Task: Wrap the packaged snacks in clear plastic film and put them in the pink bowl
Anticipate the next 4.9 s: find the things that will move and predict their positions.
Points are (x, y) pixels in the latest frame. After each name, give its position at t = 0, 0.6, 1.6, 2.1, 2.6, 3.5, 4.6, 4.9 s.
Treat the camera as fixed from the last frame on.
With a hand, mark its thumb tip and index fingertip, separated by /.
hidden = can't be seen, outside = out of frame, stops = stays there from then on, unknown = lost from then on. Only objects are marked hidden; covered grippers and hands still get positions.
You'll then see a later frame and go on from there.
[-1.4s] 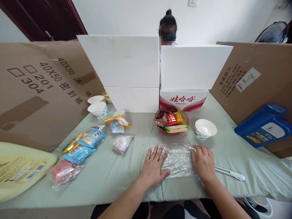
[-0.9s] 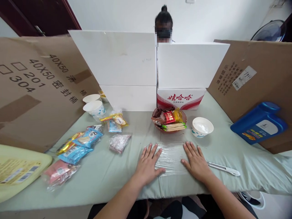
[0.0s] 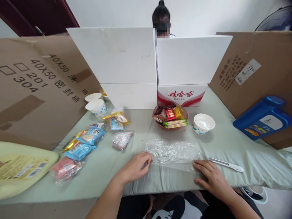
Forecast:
clear plastic film: (173, 155) (173, 155) (170, 153) (173, 161) (181, 173) (177, 157) (177, 155) (177, 163)
left hand: (146, 166)/(149, 167) (148, 151)/(150, 152) (173, 176)/(171, 154) (164, 162)/(165, 157) (172, 181)/(181, 180) (170, 171)/(175, 166) (172, 173)/(174, 174) (171, 173)/(173, 170)
right hand: (197, 177)/(193, 165) (198, 156)/(195, 156) (168, 164)/(167, 148) (191, 185)/(191, 166) (198, 209)/(192, 215) (174, 143)/(173, 142) (177, 188)/(173, 168) (181, 174)/(176, 172)

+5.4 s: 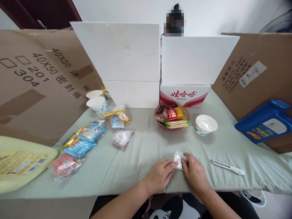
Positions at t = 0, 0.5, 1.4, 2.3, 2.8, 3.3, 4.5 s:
clear plastic film: (123, 139) (123, 139) (123, 139) (123, 139) (132, 140) (142, 140) (176, 159)
red-brown snack packet: (122, 139) (122, 139) (122, 139) (122, 139) (132, 140) (141, 141) (176, 160)
white utility knife: (228, 167) (228, 167) (228, 167) (228, 167) (228, 167) (222, 166) (218, 169)
left hand: (171, 173)/(178, 164) (172, 172)/(180, 167) (170, 170)/(175, 172) (173, 177)/(175, 174) (132, 136)/(127, 119) (139, 150)/(144, 146) (161, 154)/(162, 154)
right hand: (184, 160)/(183, 155) (186, 156)/(186, 157) (189, 174)/(179, 166) (200, 126)/(197, 127) unknown

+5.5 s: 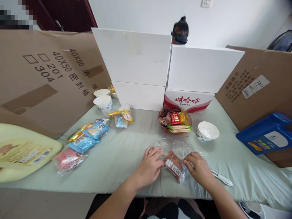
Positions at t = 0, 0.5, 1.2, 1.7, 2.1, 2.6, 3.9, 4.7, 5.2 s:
clear plastic film: (176, 159) (169, 171) (178, 160) (167, 168) (168, 169) (167, 168) (170, 166) (180, 165) (168, 167)
red-brown snack packet: (174, 165) (170, 166) (171, 109) stops
left hand: (159, 169)/(163, 172) (162, 169)/(166, 160) (164, 176)/(165, 160) (161, 161)/(163, 153) (157, 158)/(157, 145) (150, 149)/(151, 139) (145, 157)/(146, 157) (170, 176)/(170, 156) (150, 158)/(149, 145)
right hand: (185, 159)/(184, 162) (172, 175)/(169, 159) (175, 112)/(174, 104) (171, 172)/(165, 158) (176, 182)/(173, 162) (184, 157)/(184, 145) (193, 156)/(195, 151) (193, 156)/(193, 152) (184, 168)/(187, 152)

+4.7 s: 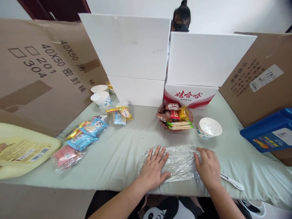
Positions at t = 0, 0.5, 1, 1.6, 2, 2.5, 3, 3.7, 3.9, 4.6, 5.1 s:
clear plastic film: (179, 162) (166, 165) (180, 171) (174, 170) (175, 168) (174, 163) (173, 161) (169, 160) (170, 160) (184, 184) (183, 172)
left hand: (169, 173)/(169, 153) (149, 155)/(147, 142) (157, 163)/(164, 162) (148, 192)/(149, 182) (146, 173)/(148, 177) (148, 155)/(149, 157) (148, 155)/(148, 158) (169, 179)/(167, 157) (163, 173)/(161, 153) (176, 189)/(183, 180) (177, 205)/(186, 188)
right hand: (193, 153)/(193, 149) (183, 165)/(187, 149) outside/(147, 216) (203, 196)/(197, 183) (208, 192)/(204, 190) (201, 163)/(200, 163) (196, 157)/(197, 157) (167, 180)/(168, 157) (179, 178)/(183, 155) unknown

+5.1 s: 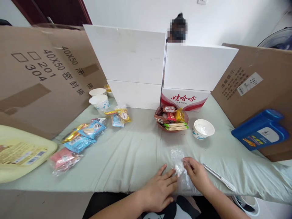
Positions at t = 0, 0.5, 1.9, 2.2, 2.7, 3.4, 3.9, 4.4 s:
clear plastic film: (180, 170) (176, 166) (173, 165) (178, 168) (177, 167) (174, 165) (176, 165) (170, 177)
left hand: (174, 202)/(183, 185) (174, 201)/(180, 183) (173, 188)/(177, 186) (172, 187)/(175, 184) (178, 204)/(178, 176) (169, 176)/(174, 173) (174, 183)/(177, 176) (162, 179)/(171, 175)
right hand: (186, 163)/(182, 164) (178, 153)/(178, 154) (171, 167)/(169, 151) (186, 164)/(181, 153) (181, 188)/(174, 184) (175, 161)/(176, 162) (182, 160)/(180, 155) (168, 187)/(168, 164)

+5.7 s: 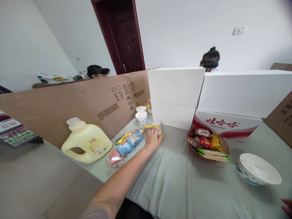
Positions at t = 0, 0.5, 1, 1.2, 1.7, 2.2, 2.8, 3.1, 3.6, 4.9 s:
white utility knife: outside outside outside outside (210, 193) outside stops
yellow snack packet: (158, 131) (165, 142) (189, 177) (199, 189) (197, 190) (211, 196) (209, 197) (207, 194) (209, 196) (228, 147)
clear plastic film: (158, 128) (164, 139) (187, 172) (197, 183) (196, 185) (211, 194) (213, 192) (208, 189) (206, 196) (224, 211)
left hand: (162, 139)/(162, 133) (166, 147)/(167, 140) (184, 173)/(186, 174) (192, 184)/(195, 180) (191, 183)/(189, 175) (194, 186)/(193, 189) (188, 182)/(191, 185) (192, 184)/(197, 178) outside (194, 208)/(200, 194)

